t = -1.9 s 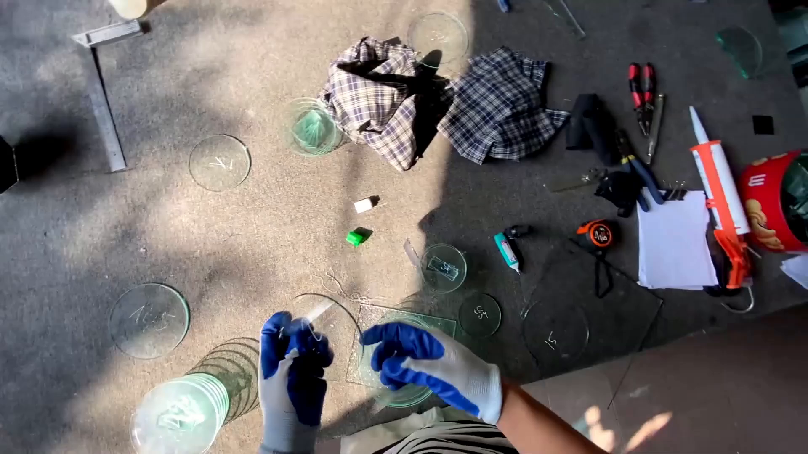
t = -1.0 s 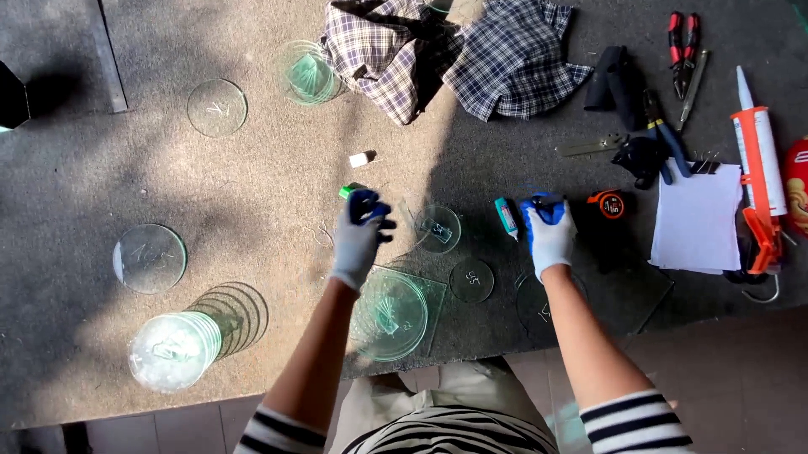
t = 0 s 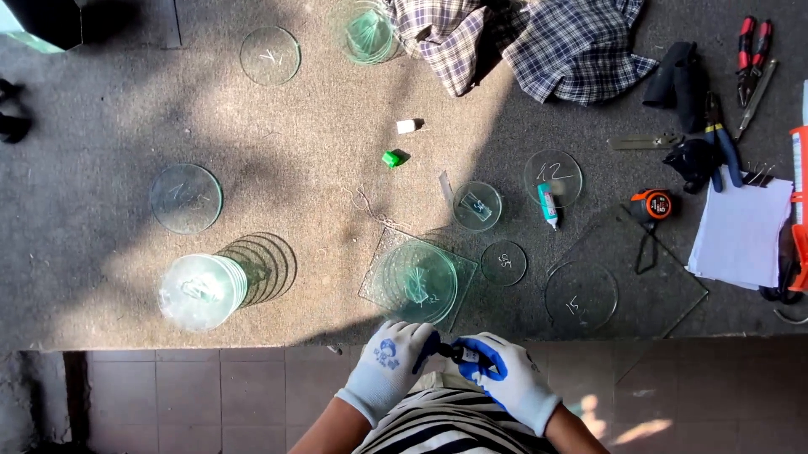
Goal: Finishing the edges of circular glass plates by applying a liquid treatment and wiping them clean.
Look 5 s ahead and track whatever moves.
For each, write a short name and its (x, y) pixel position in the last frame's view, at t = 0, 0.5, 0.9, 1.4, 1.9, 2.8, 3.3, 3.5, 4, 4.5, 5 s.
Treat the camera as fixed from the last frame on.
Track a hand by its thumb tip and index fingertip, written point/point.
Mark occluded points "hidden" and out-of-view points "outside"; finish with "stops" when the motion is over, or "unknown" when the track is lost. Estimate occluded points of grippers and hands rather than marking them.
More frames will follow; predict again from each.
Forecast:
glass disc marked 12: (552, 179) (552, 179) (552, 179) (552, 179) (552, 179) (552, 179) (552, 179) (552, 179) (552, 179) (552, 179) (506, 155)
small black glue bottle: (468, 356) (436, 342) (428, 314) (459, 304) (474, 304) (485, 297) (516, 288) (539, 275) (550, 239) stops
black pointed bottle cap: (441, 348) (343, 301) (344, 300) (341, 291) (339, 281) stops
small rectangular glass block: hidden hidden hidden hidden hidden hidden hidden hidden (435, 260) (453, 227) (350, 279)
left hand: (436, 353)/(430, 348) (327, 307)/(339, 286) (333, 314)/(329, 293) (337, 298)/(319, 280) (427, 320)/(406, 280) (428, 303)/(403, 266) (430, 292)/(405, 259) (421, 294)/(396, 263) (451, 280)/(433, 237) (468, 247)/(443, 209) (368, 291)/(330, 265)
right hand: (457, 365)/(455, 342) (455, 353)/(431, 323) (445, 331)/(433, 299) (469, 311)/(462, 288) (481, 315)/(477, 292) (487, 308)/(483, 282) (516, 304)/(519, 278) (530, 290)/(538, 263) (539, 246)/(554, 227) (577, 202)/(584, 205) (523, 177)/(522, 165)

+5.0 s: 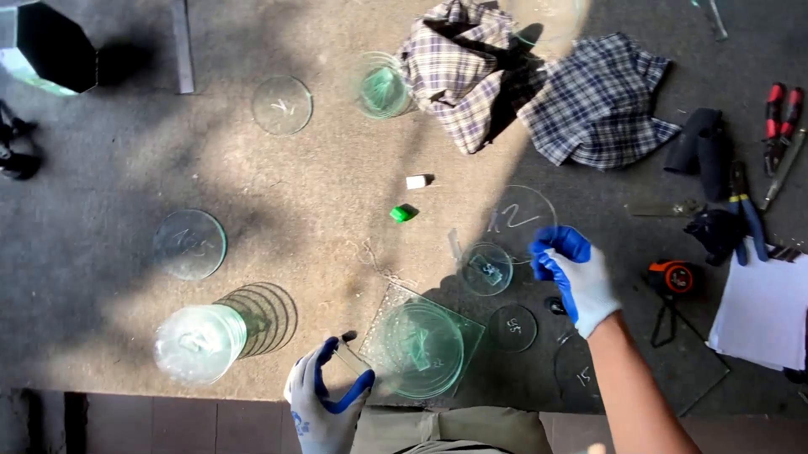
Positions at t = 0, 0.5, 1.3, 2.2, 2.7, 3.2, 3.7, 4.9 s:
glass disc marked 12: (523, 223) (342, 246) (337, 252) stops
small black glue bottle: (555, 305) (555, 305) (555, 305) (566, 308) (400, 263) (356, 253) (348, 256) (349, 257)
small rectangular glass block: (352, 361) (269, 322) (332, 258) (335, 254) (330, 259) (321, 260) (306, 275) (305, 275)
left hand: (370, 373)/(332, 342) (293, 328)/(258, 304) (350, 273)/(319, 242) (314, 315)/(287, 297) (353, 282)/(316, 241) (344, 266)/(313, 245) (328, 284)/(297, 269) (328, 283)/(295, 268)
right hand: (540, 250)/(539, 238) (339, 283)/(331, 273) (458, 351)/(457, 332) (545, 306)/(564, 301) (394, 274)/(385, 251) (352, 257)/(346, 241) (341, 261)/(340, 250) (339, 261)/(340, 252)

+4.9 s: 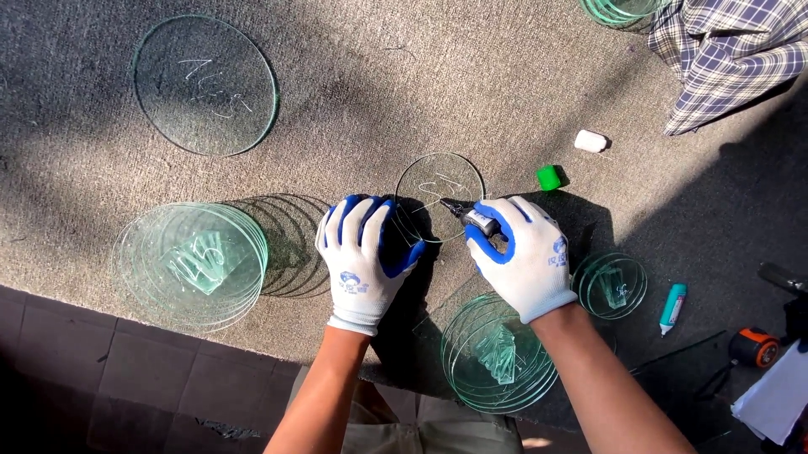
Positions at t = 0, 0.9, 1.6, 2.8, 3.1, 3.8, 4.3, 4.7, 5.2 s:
small black glue bottle: (480, 221) (481, 223) (478, 224) (524, 236) (543, 253) (556, 261) (558, 264) (557, 266) (565, 268)
small rectangular glass block: (408, 224) (408, 223) (409, 223) (438, 206) (437, 203) (434, 204) (435, 204) stops
left hand: (429, 243)/(388, 204) (427, 244)/(388, 205) (426, 243)/(387, 204) (463, 228)/(424, 182) (454, 229)/(429, 180) (457, 226)/(421, 177) (460, 227)/(423, 178) (459, 226)/(422, 177) (438, 256)/(387, 196)
right hand: (467, 223)/(478, 211) (467, 229)/(482, 207) (466, 227)/(475, 211) (531, 265)/(522, 232) (553, 278)/(550, 242) (563, 280)/(549, 246) (566, 283)/(551, 251) (567, 284)/(552, 250) (579, 288)/(573, 246)

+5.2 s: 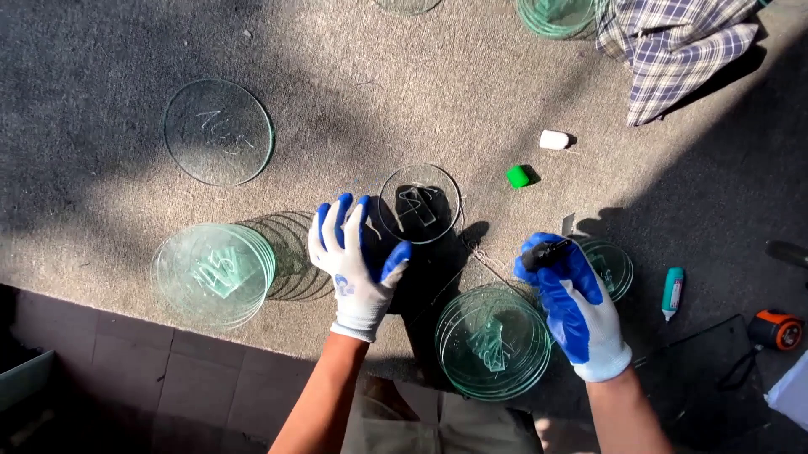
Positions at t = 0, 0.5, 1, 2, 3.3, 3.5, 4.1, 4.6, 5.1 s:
small black glue bottle: (544, 256) (513, 313) (519, 376) (616, 417) (581, 405) (611, 345) (682, 202) stops
black pointed bottle cap: hidden (404, 323) (520, 418) (655, 449) (598, 419) (620, 377) (675, 271) (711, 200) (711, 200)
left hand: (411, 250)/(363, 201) (399, 317)/(390, 305) (481, 390)/(485, 377) (572, 432)/(624, 415) (575, 407)/(606, 401) (589, 401)/(599, 341) (441, 235)/(393, 185) (446, 232)/(400, 183) (442, 224)/(402, 184)
right hand: (553, 273)/(548, 234) (523, 343)/(514, 300) (536, 412)/(533, 374) (594, 437)/(630, 393) (575, 395)/(584, 400) (560, 363)/(551, 333) (663, 233)/(726, 197) (457, 225)/(455, 192) (446, 221)/(440, 197)

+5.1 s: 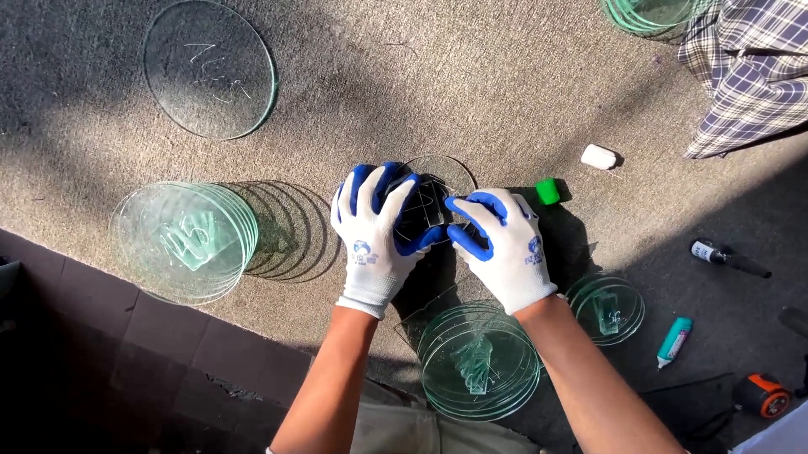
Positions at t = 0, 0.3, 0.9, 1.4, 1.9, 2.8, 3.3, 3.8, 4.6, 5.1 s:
left hand: (448, 232)/(413, 178) (445, 229)/(415, 180) (448, 234)/(416, 179) (445, 239)/(414, 178) (447, 231)/(414, 178) (438, 234)/(415, 177) (431, 246)/(413, 179) (448, 235)/(410, 176) (448, 230)/(414, 180) (444, 225)/(414, 182)
right hand: (453, 228)/(452, 202) (451, 229)/(452, 206) (458, 225)/(459, 197) (464, 223)/(457, 201) (465, 228)/(452, 205) (463, 235)/(437, 215) stops

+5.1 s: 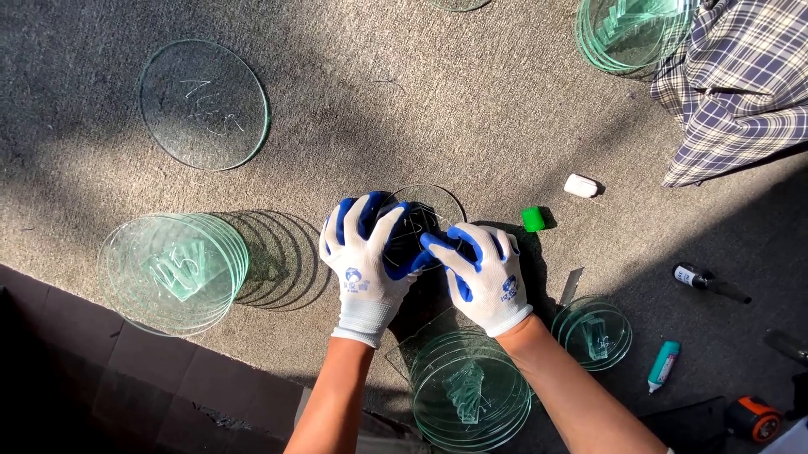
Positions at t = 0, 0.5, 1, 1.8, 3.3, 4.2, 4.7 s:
right hand: (452, 260)/(423, 241) (452, 258)/(427, 240) (455, 258)/(424, 243) (454, 256)/(425, 241) (468, 251)/(448, 226) (467, 250)/(447, 227) (451, 259)/(429, 237)

